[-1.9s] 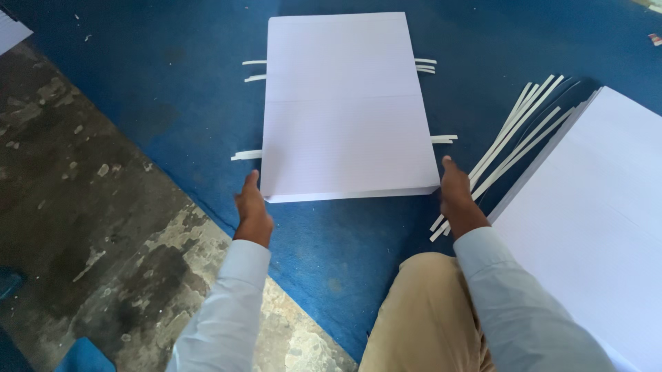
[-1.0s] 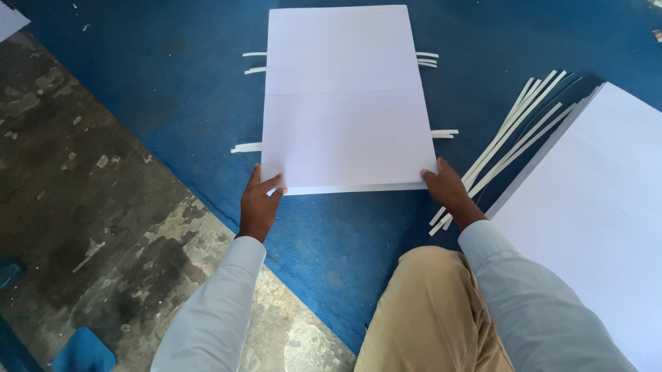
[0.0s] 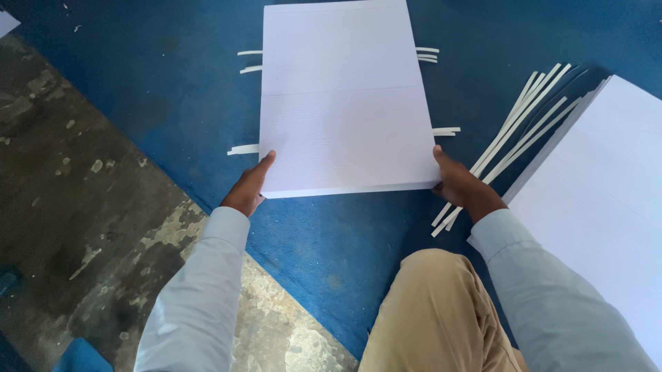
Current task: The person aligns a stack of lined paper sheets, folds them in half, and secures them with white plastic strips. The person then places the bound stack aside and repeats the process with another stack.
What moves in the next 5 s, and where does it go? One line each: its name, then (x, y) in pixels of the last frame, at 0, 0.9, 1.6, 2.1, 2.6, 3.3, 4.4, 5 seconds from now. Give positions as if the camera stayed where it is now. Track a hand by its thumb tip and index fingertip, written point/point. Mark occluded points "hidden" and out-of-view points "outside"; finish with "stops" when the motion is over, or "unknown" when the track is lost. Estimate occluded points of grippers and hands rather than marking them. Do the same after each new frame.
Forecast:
left hand: (273, 152)/(270, 161) (274, 173)/(263, 177) (276, 169)/(269, 174) (277, 160)/(268, 170) (259, 112)/(241, 133) (286, 77)/(268, 94) (293, 80)/(281, 95) (307, 85)/(289, 94)
right hand: (439, 144)/(436, 162) (428, 163)/(427, 171) (424, 149)/(432, 165) (431, 140)/(435, 153) (467, 102)/(466, 136) (423, 74)/(420, 97) (434, 61)/(427, 106) (427, 58)/(425, 81)

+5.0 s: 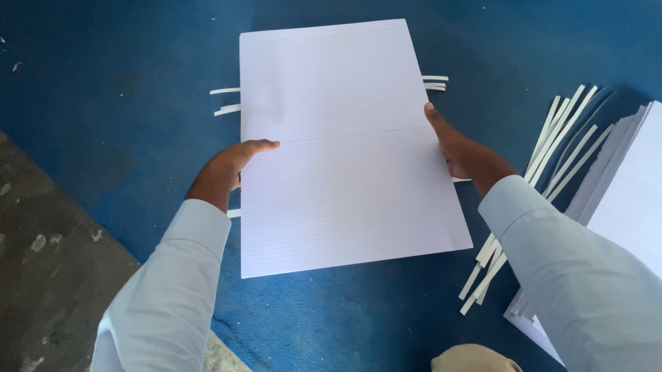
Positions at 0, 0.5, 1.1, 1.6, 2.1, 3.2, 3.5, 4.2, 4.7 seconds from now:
left hand: (279, 146)/(259, 150) (261, 135)/(233, 144) (406, 154)/(356, 113) (606, 290)/(567, 224) (611, 365)/(599, 313) (517, 300)/(491, 266) (514, 287)/(493, 267) (482, 260)/(466, 255) (469, 256)/(458, 247)
right hand: (425, 105)/(421, 122) (453, 109)/(451, 117) (552, 180)/(529, 175) outside/(630, 288) outside outside outside outside outside

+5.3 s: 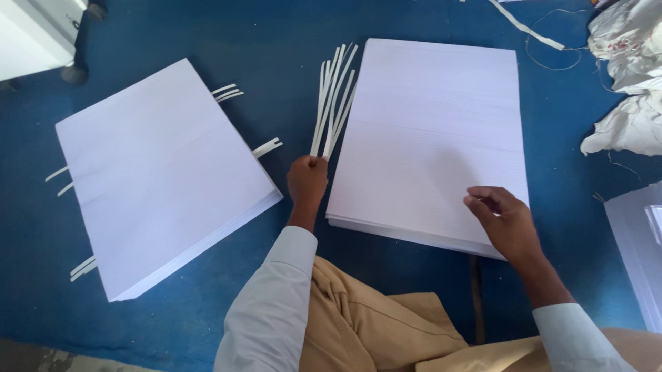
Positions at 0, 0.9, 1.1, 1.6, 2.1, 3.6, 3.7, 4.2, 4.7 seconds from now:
white plastic strip: (333, 103) (304, 137) (284, 153) (232, 173) (196, 194) stops
left hand: (325, 159)/(324, 165) (276, 181)/(276, 193) (245, 198)/(248, 207) (133, 235)/(140, 240) (84, 269)/(86, 275) (133, 245)/(121, 255) (133, 245)/(118, 255) (133, 245)/(124, 257) (133, 244)/(130, 257)
right hand: (469, 202)/(471, 195) (304, 138)/(300, 146) (295, 137)/(294, 145) (289, 134)/(291, 141) (265, 145)/(273, 151) (261, 148)/(270, 154) (264, 148)/(271, 153) (264, 147)/(299, 126) (267, 148)/(279, 149)

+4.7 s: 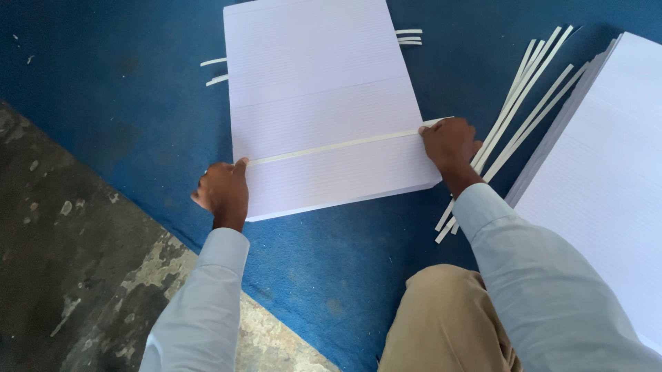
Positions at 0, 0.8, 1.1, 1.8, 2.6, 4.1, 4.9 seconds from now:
white plastic strip: hidden hidden hidden hidden (546, 130) (463, 92) (320, 49)
left hand: (243, 163)/(234, 174) (235, 156)/(219, 172) (247, 142)/(232, 152) (459, 183)/(447, 186) (482, 182)/(467, 194) (348, 122)/(342, 123) (216, 63)/(217, 61)
right hand: (420, 130)/(430, 136) (440, 120)/(448, 148) (474, 148)/(488, 159) (487, 179)/(499, 169) (493, 159)/(496, 164) (479, 81)/(475, 90) (427, 32)/(431, 43)

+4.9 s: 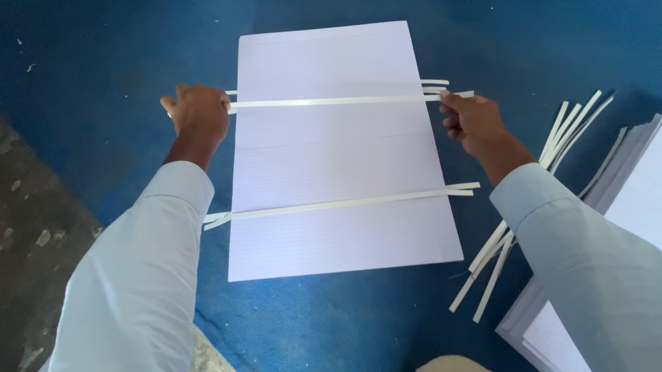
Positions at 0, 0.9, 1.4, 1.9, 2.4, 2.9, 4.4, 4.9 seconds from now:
white plastic strip: (331, 101) (336, 88) (331, 86) (330, 85) (331, 85) (334, 80) (321, 90) (321, 90)
bunch of white plastic strips: (538, 170) (538, 170) (538, 170) (538, 170) (538, 170) (538, 170) (538, 170) (529, 198)
left hand: (222, 109)/(223, 105) (267, 111)/(247, 97) (270, 111)/(250, 100) (270, 113)/(250, 99) (272, 114)/(247, 93) (272, 110)/(245, 83) (371, 113)/(357, 76) (483, 224)/(480, 210)
right hand: (443, 93)/(446, 104) (451, 60)/(459, 65) (414, 96)/(424, 89) (408, 102)/(423, 83) (411, 98)/(422, 80) (412, 96)/(425, 73) (526, 141)/(538, 133) (609, 251)/(615, 237)

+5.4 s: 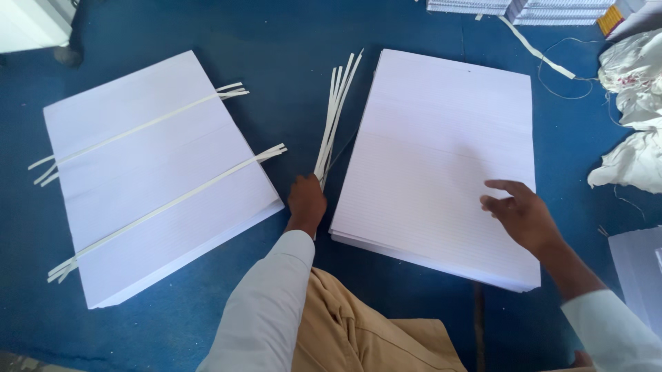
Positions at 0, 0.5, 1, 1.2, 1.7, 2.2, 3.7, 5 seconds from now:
left hand: (317, 193)/(312, 183) (320, 190)/(316, 187) (329, 193)/(315, 195) (326, 189)/(318, 196) (309, 185)/(305, 181) (312, 194)/(299, 192) (312, 181)/(298, 183) (310, 175)/(306, 181)
right hand: (481, 199)/(487, 186) (504, 218)/(513, 208) (497, 223)/(507, 213) stops

